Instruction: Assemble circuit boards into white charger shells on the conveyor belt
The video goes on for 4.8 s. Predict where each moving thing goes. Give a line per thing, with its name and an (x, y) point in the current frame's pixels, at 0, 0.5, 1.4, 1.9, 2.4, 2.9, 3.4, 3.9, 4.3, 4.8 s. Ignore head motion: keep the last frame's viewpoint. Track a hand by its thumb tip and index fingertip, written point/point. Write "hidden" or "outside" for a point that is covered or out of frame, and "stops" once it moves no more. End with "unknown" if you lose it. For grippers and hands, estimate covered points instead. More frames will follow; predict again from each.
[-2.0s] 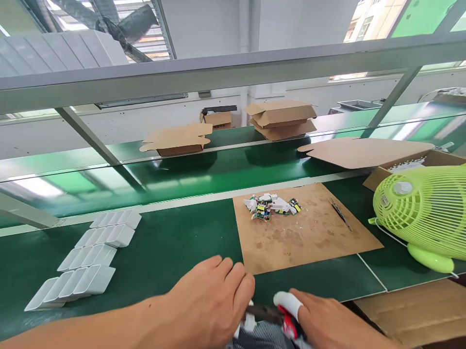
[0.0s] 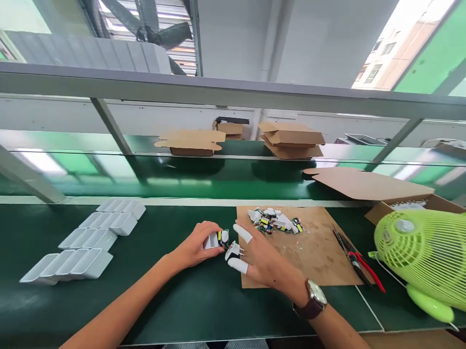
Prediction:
white charger shell: (211, 240) (194, 235) (200, 233) (202, 236) (204, 238) (204, 238) (204, 238) (204, 239) stops
circuit board with plug cap: (226, 240) (218, 234) (223, 232) (212, 237) (212, 237) (211, 236) (212, 236) (212, 236) (212, 238) (206, 238)
left hand: (220, 246)/(222, 234) (203, 247)/(204, 221) (201, 244)/(201, 219) (202, 241)/(206, 220) (200, 242)/(207, 222) (201, 241)/(207, 222) (201, 242)/(207, 222) (201, 244)/(207, 222) (204, 246)/(210, 224) (203, 242)/(205, 221)
right hand: (235, 257)/(234, 226) (219, 242)/(215, 223) (226, 239)/(217, 224) (218, 247)/(212, 226) (218, 248)/(213, 225) (218, 247)/(213, 225) (219, 247)/(213, 225) (219, 248)/(213, 225) (216, 249)/(211, 226) (217, 244)/(206, 230)

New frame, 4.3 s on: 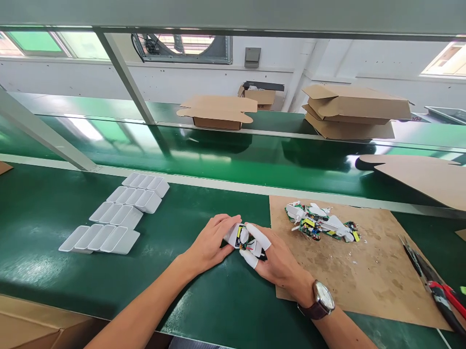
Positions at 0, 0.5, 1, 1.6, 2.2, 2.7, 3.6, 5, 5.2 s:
white charger shell: (234, 236) (233, 238) (226, 232) (233, 234) (235, 233) (231, 230) (242, 235) (262, 200) (262, 203)
circuit board with plug cap: (244, 237) (235, 234) (226, 229) (235, 230) (237, 231) (231, 226) (240, 230) (264, 195) (263, 197)
left hand: (231, 240)/(240, 218) (232, 237)/(235, 213) (231, 236)/(226, 205) (238, 246)/(221, 204) (228, 231)/(228, 230) (230, 231)/(227, 227) (244, 247)/(236, 218) (268, 208)/(261, 190) (251, 212)/(245, 194)
right hand: (247, 248)/(245, 223) (248, 243)/(237, 226) (242, 236)/(229, 226) (248, 241)/(235, 230) (244, 240)/(236, 227) (242, 240)/(234, 230) (245, 227)/(231, 229) (230, 260)/(232, 255) (232, 261)/(233, 256)

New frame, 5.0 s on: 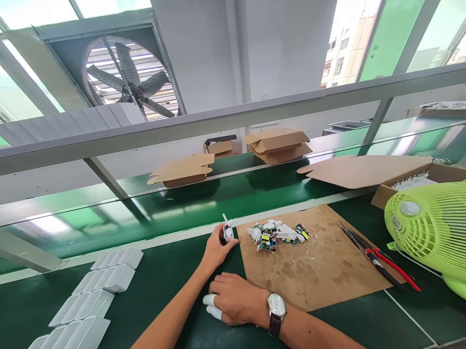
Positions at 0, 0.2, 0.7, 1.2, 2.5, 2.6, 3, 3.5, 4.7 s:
white charger shell: (91, 334) (91, 334) (90, 336) (190, 272) (194, 266) (193, 267) (193, 266) (197, 269) (204, 273)
circuit board with plug cap: hidden hidden hidden hidden (211, 287) (211, 288) (213, 287) (217, 291) (212, 270)
left hand: (234, 239)/(226, 225) (220, 249)/(212, 234) (87, 330)/(81, 330) (185, 273)/(182, 283) (189, 269)/(193, 271) (189, 270)/(193, 271) (191, 270)/(192, 269) (201, 277)/(195, 261) (205, 279)/(198, 255)
right hand: (211, 310)/(212, 304) (212, 309)/(214, 304) (211, 301)/(211, 308) (232, 265)/(226, 264) (230, 270)/(204, 260) (226, 280)/(196, 265) (223, 284)/(200, 271) (225, 293)/(208, 274) (224, 277)/(207, 261)

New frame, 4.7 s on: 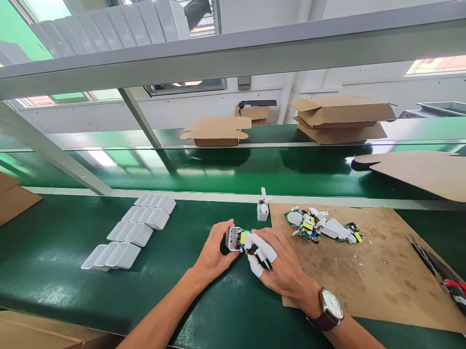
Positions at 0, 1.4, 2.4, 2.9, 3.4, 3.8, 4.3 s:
circuit board with plug cap: (247, 241) (246, 241) (247, 245) (239, 236) (230, 235) (235, 237) (236, 239)
left hand: (235, 245)/(232, 222) (238, 245)/(238, 225) (240, 250)/(240, 228) (237, 248)/(234, 222) (226, 241)/(218, 211) (231, 249)/(218, 212) (224, 232)/(231, 224)
right hand: (259, 252)/(249, 234) (258, 254)/(247, 233) (256, 256)/(244, 235) (257, 251)/(247, 238) (242, 249)/(233, 239) stops

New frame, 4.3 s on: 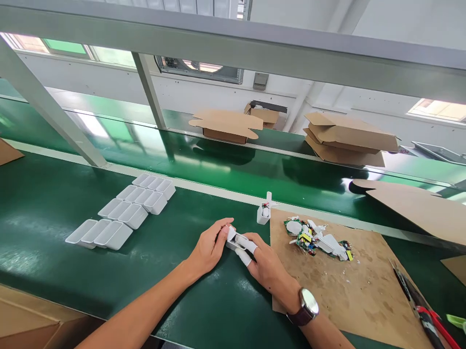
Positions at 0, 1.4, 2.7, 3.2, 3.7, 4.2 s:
white charger shell: (234, 238) (242, 245) (257, 214) stops
circuit board with plug cap: (237, 238) (241, 240) (258, 208) stops
row of white charger shells: (99, 234) (99, 234) (99, 234) (107, 224) (110, 222) (112, 222)
left hand: (225, 228)/(233, 221) (243, 257)/(237, 225) (245, 224)/(243, 199) (141, 224)/(126, 206) (128, 226)/(107, 208) (137, 222)/(120, 216)
right hand: (243, 250)/(234, 238) (248, 238)/(237, 235) (252, 248)/(245, 243) (256, 243)/(246, 243) stops

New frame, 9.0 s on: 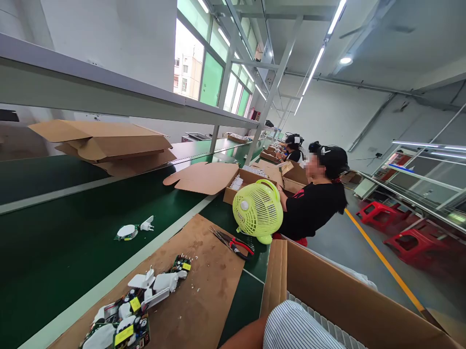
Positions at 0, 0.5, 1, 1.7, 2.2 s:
circuit board with plug cap: (130, 232) (130, 232) (120, 235) outside outside

